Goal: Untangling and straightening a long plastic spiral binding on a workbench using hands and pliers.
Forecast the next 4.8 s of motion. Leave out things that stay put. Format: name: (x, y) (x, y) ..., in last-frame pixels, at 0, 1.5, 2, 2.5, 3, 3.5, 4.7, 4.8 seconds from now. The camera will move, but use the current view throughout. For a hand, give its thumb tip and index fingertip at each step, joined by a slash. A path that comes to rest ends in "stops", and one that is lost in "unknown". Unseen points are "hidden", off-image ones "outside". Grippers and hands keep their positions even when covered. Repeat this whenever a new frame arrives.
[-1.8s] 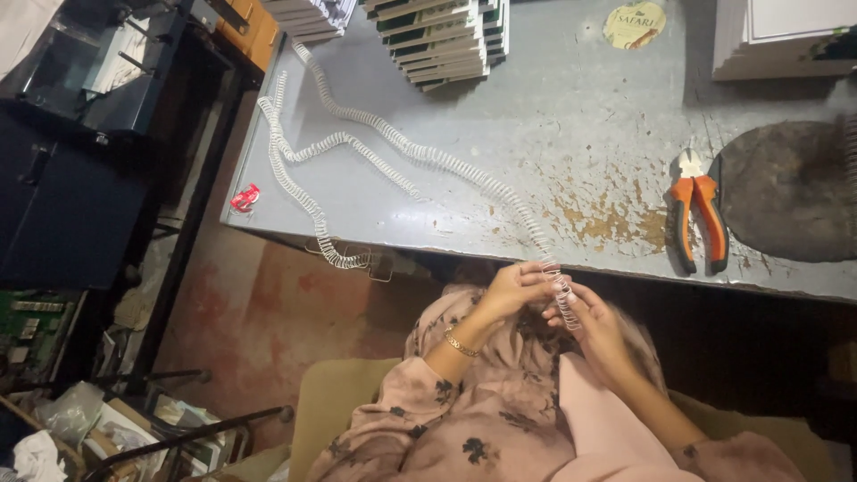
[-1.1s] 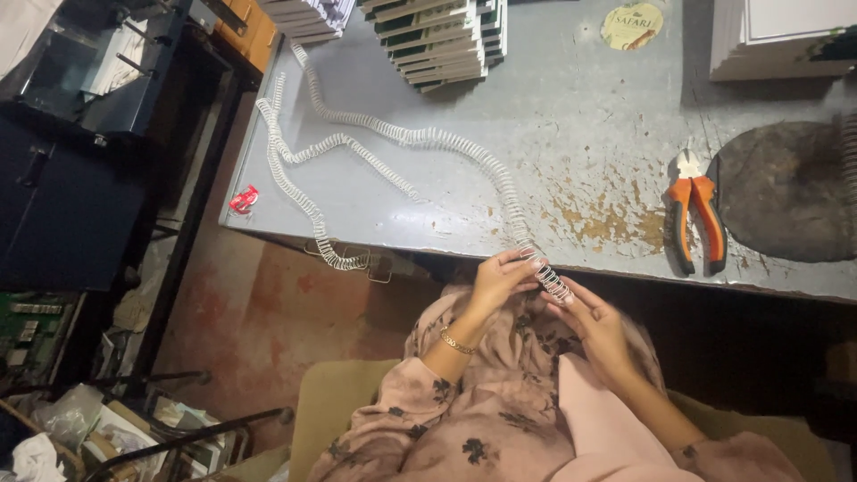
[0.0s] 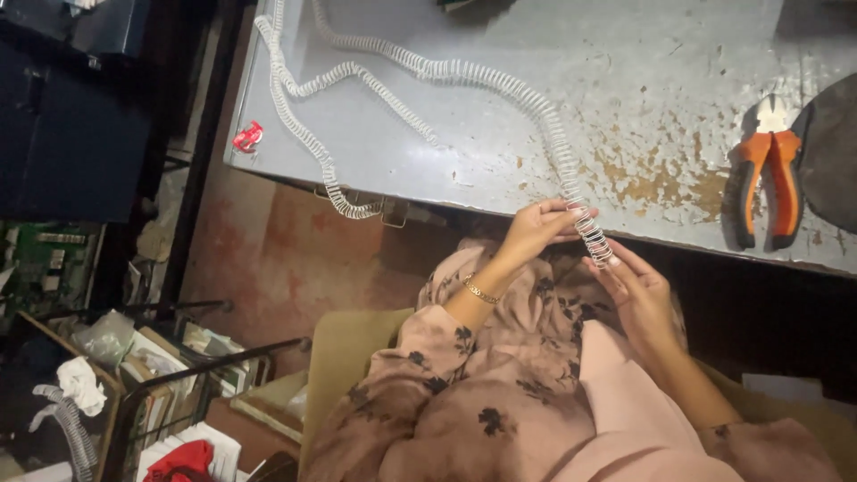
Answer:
long white spiral binding: (475, 74) (470, 85) (466, 88) (471, 97) (475, 106) (481, 116) stops
left hand: (581, 212)/(579, 205) (583, 235)/(577, 229) (583, 243)/(578, 231) (589, 243)/(584, 227) (589, 252)/(586, 235) (591, 247)/(589, 236) (592, 257)/(587, 243) (594, 254)/(590, 241)
right hand: (611, 263)/(608, 241) (604, 265)/(600, 247) (604, 265)/(601, 249) (599, 269)/(598, 254) (593, 267)/(593, 255) (593, 272)/(595, 255) (596, 263)/(592, 254) (595, 264)/(590, 257)

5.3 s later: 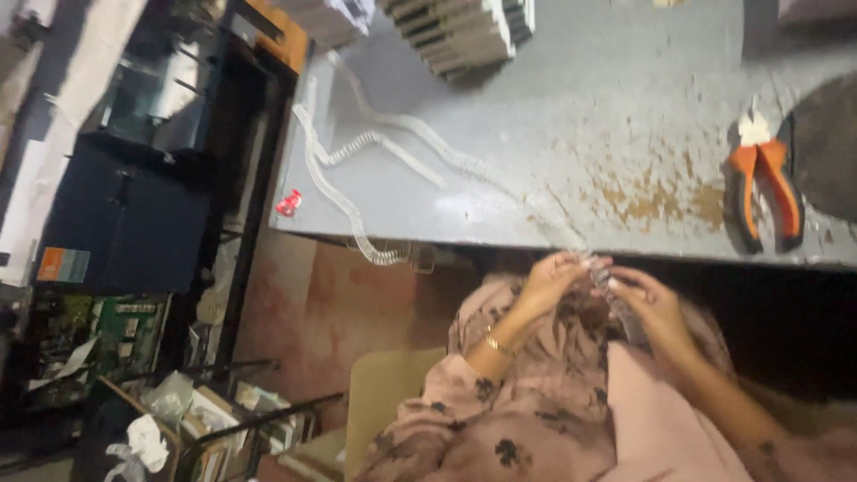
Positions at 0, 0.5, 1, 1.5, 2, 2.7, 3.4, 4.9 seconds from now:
long white spiral binding: (482, 170) (487, 170) (497, 181) (501, 189) (505, 201) (508, 208) (507, 210) (514, 216)
left hand: (592, 262)/(589, 255) (599, 270)/(596, 262) (606, 278)/(605, 270) (597, 272)/(596, 263) (612, 282)/(610, 269) (615, 288)/(611, 270) (609, 282)/(604, 269) (619, 301)/(613, 287)

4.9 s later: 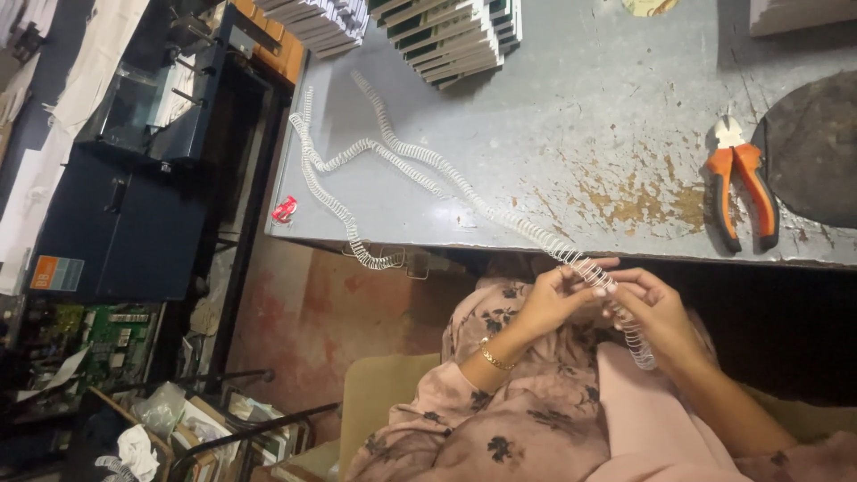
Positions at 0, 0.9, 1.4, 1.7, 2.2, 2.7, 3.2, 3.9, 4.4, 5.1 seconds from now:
long white spiral binding: (505, 217) (507, 220) (509, 222) (512, 222) (516, 225) (460, 224) (429, 239) (427, 231) (418, 238) (420, 242)
orange-handled pliers: (735, 170) (735, 170) (735, 170) (735, 170) (735, 170) (735, 170) (735, 170) (730, 169) (626, 278) (568, 303)
left hand: (607, 297)/(602, 284) (607, 287)/(602, 281) (603, 296)/(598, 290) (610, 298)/(604, 287) (601, 299)/(601, 295) (563, 263)/(560, 259) (522, 225)/(520, 243) (532, 248)/(520, 261) (520, 252)/(526, 256) (519, 253)/(527, 260)
right hand: (610, 290)/(606, 278) (611, 294)/(606, 280) (611, 289)/(607, 279) (607, 287)/(603, 277) (612, 290)/(605, 299) (632, 306)/(621, 265) (665, 212)/(659, 178) (700, 196)/(735, 167) (629, 301)/(623, 286) (564, 317)/(570, 314)

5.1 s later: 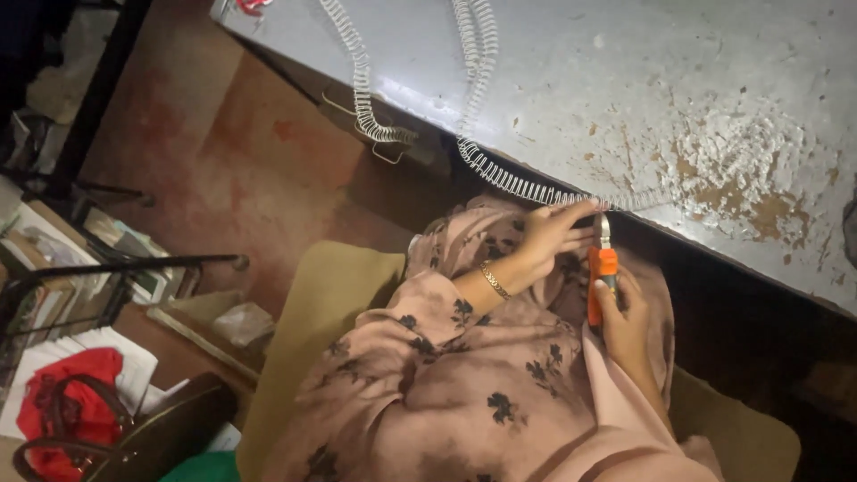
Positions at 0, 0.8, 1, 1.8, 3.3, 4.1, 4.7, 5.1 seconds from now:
long white spiral binding: (466, 134) (468, 139) (467, 138) (468, 138) (483, 130) (497, 86) (520, 80) (519, 82)
orange-handled pliers: (604, 268) (603, 266) (603, 265) (605, 264) (611, 272) (675, 255) (786, 222) (690, 179)
left hand: (596, 201)/(584, 208) (600, 202)/(591, 207) (602, 202)/(592, 207) (601, 201)/(592, 207) (600, 235)/(589, 231) (613, 218)/(612, 227) (635, 242)/(631, 245) (614, 244)/(603, 246)
right hand: (596, 282)/(597, 278) (597, 280)/(598, 277) (600, 278)/(601, 276) (598, 275)/(602, 278) (593, 269)/(605, 267) (664, 250)/(699, 219) (774, 219)/(822, 197) (667, 187)/(716, 162)

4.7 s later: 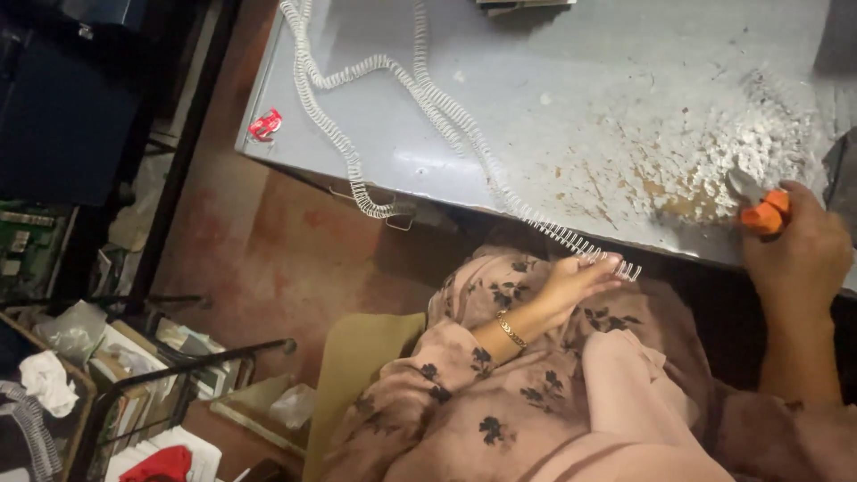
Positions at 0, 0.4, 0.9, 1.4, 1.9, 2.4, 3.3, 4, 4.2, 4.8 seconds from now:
long white spiral binding: (477, 145) (479, 145) (481, 150) (479, 153) (480, 149) (482, 149) (485, 155) (490, 160) stops
orange-handled pliers: (766, 214) (658, 193) (654, 184) stops
left hand: (614, 262)/(617, 265) (601, 267)/(592, 271) (589, 263)/(588, 265) (584, 265)/(579, 261) (575, 259)/(570, 256) (581, 266)/(579, 261) (590, 273)/(584, 266) (579, 259)/(578, 254) (581, 261)/(581, 256) (588, 269)/(585, 262)
right hand: (748, 214)/(784, 186) (634, 205)/(669, 175) (656, 221)/(658, 194) (597, 290)/(602, 266) (595, 292)/(598, 271) (598, 290)/(603, 270) (594, 290)/(600, 279) (593, 289)/(595, 277) (594, 289)/(594, 270) (589, 286)/(589, 273)

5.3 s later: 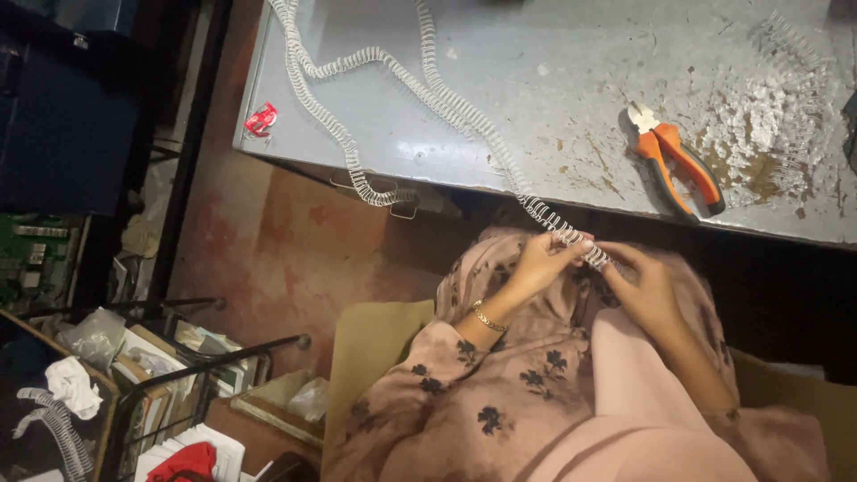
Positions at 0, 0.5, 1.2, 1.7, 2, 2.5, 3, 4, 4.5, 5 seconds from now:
long white spiral binding: (493, 138) (492, 138) (496, 142) (497, 146) (499, 146) (501, 145) (506, 147) stops

